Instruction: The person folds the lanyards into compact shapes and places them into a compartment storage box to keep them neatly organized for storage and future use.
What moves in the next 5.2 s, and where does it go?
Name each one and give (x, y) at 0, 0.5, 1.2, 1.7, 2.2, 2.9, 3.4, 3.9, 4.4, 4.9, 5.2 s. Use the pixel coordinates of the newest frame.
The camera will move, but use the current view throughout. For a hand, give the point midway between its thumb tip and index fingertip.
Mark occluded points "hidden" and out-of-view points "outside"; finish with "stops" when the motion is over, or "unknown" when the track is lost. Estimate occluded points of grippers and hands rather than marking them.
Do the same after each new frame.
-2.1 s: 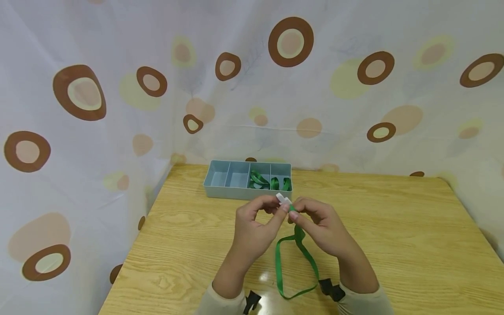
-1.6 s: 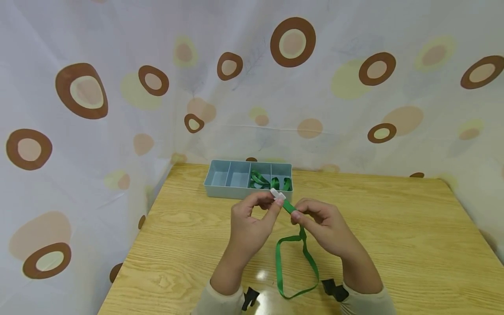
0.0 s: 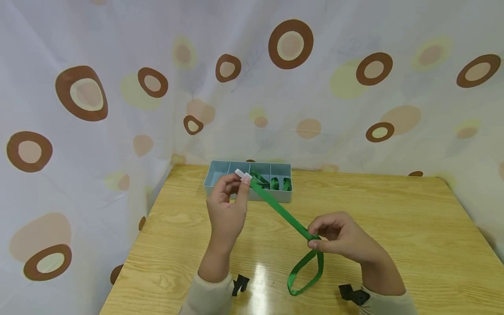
green lanyard with white clip: (299, 227) (293, 221) (283, 212) (283, 206) (284, 204) (284, 200) (284, 200) (286, 199) (290, 194) stops
left hand: (253, 178) (244, 174) (229, 170) (222, 169) (216, 169) (212, 170) (210, 171) stops
right hand: (313, 237) (316, 239) (323, 237) (336, 231) (349, 233) (365, 227) (371, 225) (377, 223) (388, 217) (391, 211) (391, 210)

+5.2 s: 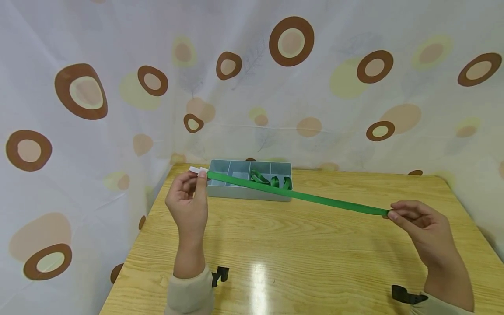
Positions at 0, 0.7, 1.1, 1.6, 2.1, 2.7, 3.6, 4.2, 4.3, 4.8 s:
green lanyard with white clip: (292, 194) (289, 208) (288, 217) (291, 221) (284, 223) (283, 226) (286, 222) stops
left hand: (211, 172) (223, 173) (237, 176) (247, 180) (262, 184) (285, 195) (297, 204) stops
right hand: (392, 209) (380, 206) (363, 203) (350, 200) (326, 200) (304, 200) (300, 202) stops

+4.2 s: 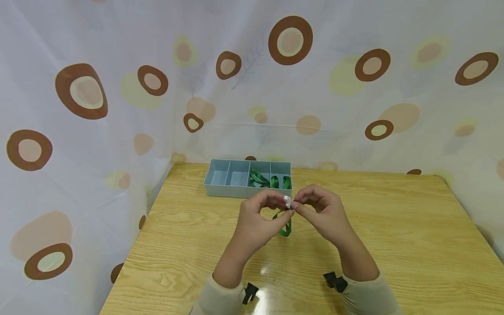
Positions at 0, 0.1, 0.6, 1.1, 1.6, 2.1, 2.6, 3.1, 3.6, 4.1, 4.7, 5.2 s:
green lanyard with white clip: (286, 221) (286, 223) (286, 222) (284, 228) (278, 217) (281, 209) (273, 202) (271, 194) (277, 193) (275, 194) (273, 195) (274, 200)
left hand: (295, 206) (295, 206) (296, 206) (294, 205) (285, 194) (284, 191) (266, 180) (247, 175) (248, 177) (248, 178) stops
right hand: (298, 201) (298, 202) (299, 204) (297, 204) (295, 205) (282, 217) (286, 224) (304, 217) (320, 210) (317, 205) (312, 211) (315, 213)

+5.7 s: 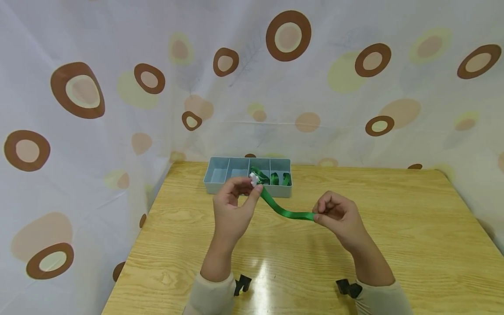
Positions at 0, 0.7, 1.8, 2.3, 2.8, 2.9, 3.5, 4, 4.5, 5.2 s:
green lanyard with white clip: (280, 211) (280, 215) (283, 208) (286, 208) (288, 211) (288, 211) (289, 214) (291, 212) (291, 207) (288, 209)
left hand: (264, 185) (280, 194) (288, 203) (290, 206) (293, 209) (293, 209) (291, 207) (289, 203) stops
right hand: (321, 213) (302, 208) (293, 207) (296, 207) (297, 207) (296, 207) (294, 205) (294, 203) (295, 199) (292, 203)

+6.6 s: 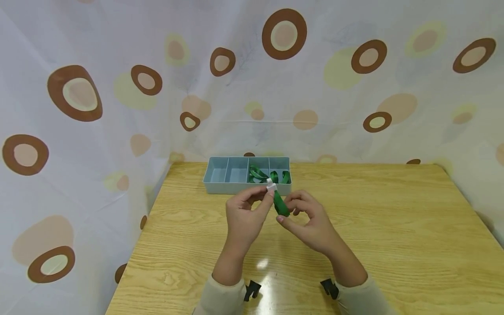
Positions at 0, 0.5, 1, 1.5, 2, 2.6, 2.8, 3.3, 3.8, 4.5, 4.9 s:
green lanyard with white clip: (278, 199) (273, 200) (276, 207) (276, 211) (274, 209) (276, 201) (279, 200) (282, 200) (284, 205) stops
left hand: (278, 190) (268, 186) (269, 189) (271, 192) (271, 192) (276, 194) (278, 195) (283, 196) (285, 199) stops
right hand: (284, 214) (289, 217) (298, 221) (299, 227) (294, 224) (292, 209) stops

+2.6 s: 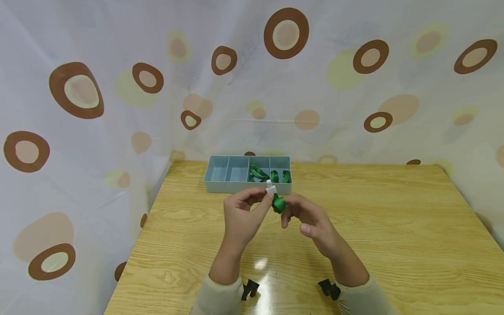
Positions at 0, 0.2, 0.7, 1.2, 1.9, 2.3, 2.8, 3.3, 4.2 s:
green lanyard with white clip: (277, 200) (280, 199) (283, 199) (285, 204) (287, 204) (284, 205) (284, 203) (286, 207) (280, 203)
left hand: (277, 193) (279, 194) (284, 195) (286, 198) (290, 200) (288, 199) (288, 196) (289, 200) (285, 198)

